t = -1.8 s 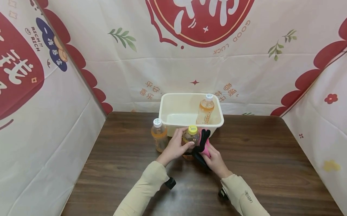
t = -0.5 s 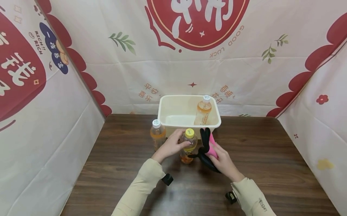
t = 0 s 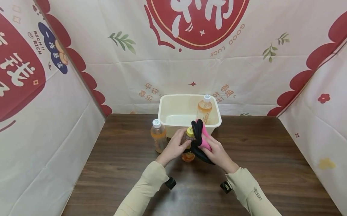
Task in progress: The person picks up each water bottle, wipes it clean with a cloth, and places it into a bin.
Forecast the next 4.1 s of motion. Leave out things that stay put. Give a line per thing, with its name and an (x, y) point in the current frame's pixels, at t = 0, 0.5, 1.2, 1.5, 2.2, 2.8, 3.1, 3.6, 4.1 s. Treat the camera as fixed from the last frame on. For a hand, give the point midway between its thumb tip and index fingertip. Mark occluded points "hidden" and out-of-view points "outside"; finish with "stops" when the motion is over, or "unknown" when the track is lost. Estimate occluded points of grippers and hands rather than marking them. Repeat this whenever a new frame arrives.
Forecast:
pink and black cloth: (201, 141) (203, 146) (200, 159) (201, 156) (200, 141) (201, 153) (200, 159) (205, 147) (201, 142)
right hand: (205, 140) (206, 146) (202, 158) (205, 156) (204, 142) (204, 154) (202, 160) (207, 148) (204, 142)

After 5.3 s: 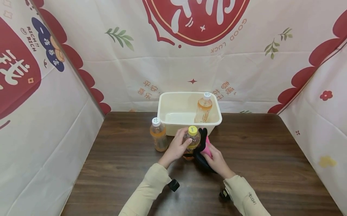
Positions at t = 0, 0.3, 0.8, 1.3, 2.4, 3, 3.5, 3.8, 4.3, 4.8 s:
pink and black cloth: (203, 149) (202, 139) (203, 145) (199, 157) (200, 137) (200, 140) (198, 155) (198, 157) (202, 141) (200, 140)
right hand: (207, 150) (205, 139) (206, 146) (202, 156) (204, 137) (202, 140) (201, 154) (200, 155) (205, 141) (203, 141)

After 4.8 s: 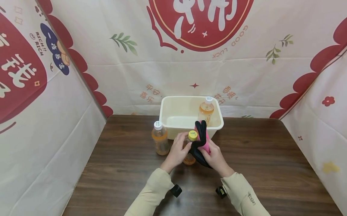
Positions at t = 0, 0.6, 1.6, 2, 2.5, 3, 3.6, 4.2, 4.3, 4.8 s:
pink and black cloth: (201, 143) (199, 160) (201, 143) (202, 153) (200, 161) (203, 144) (200, 159) (203, 164) (204, 166) (209, 151)
right hand: (204, 145) (202, 158) (203, 142) (204, 153) (202, 160) (206, 145) (203, 157) (205, 161) (207, 163) (213, 150)

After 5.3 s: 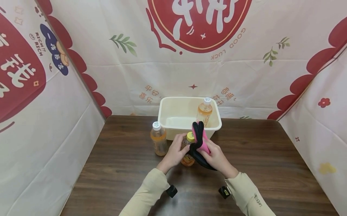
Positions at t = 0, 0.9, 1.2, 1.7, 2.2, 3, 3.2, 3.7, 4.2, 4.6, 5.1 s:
pink and black cloth: (200, 145) (198, 162) (200, 159) (199, 145) (201, 152) (201, 161) (204, 152) (200, 147) (201, 158) (199, 166) (204, 152)
right hand: (203, 144) (200, 163) (203, 157) (202, 145) (204, 151) (203, 159) (206, 152) (204, 148) (203, 157) (200, 163) (206, 151)

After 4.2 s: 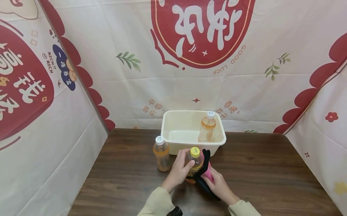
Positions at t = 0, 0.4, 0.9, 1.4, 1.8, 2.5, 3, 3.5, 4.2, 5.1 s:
pink and black cloth: (205, 172) (203, 181) (208, 166) (205, 166) (205, 176) (206, 178) (230, 173) (247, 171) (239, 177) (239, 178)
right hand: (207, 172) (204, 178) (210, 165) (208, 164) (205, 177) (207, 179) (234, 174) (248, 169) (235, 174) (243, 165)

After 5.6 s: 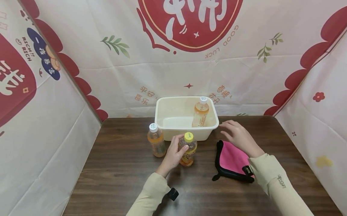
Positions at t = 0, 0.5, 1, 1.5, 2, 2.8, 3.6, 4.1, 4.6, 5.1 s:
yellow-capped drink bottle: (188, 150) (187, 150) (188, 150) (188, 135) (187, 103) (188, 111) (185, 115) stops
left hand: (192, 140) (192, 139) (192, 140) (191, 122) (189, 88) (192, 99) (188, 103) (190, 104) (196, 118) (152, 130)
right hand: (226, 130) (218, 129) stops

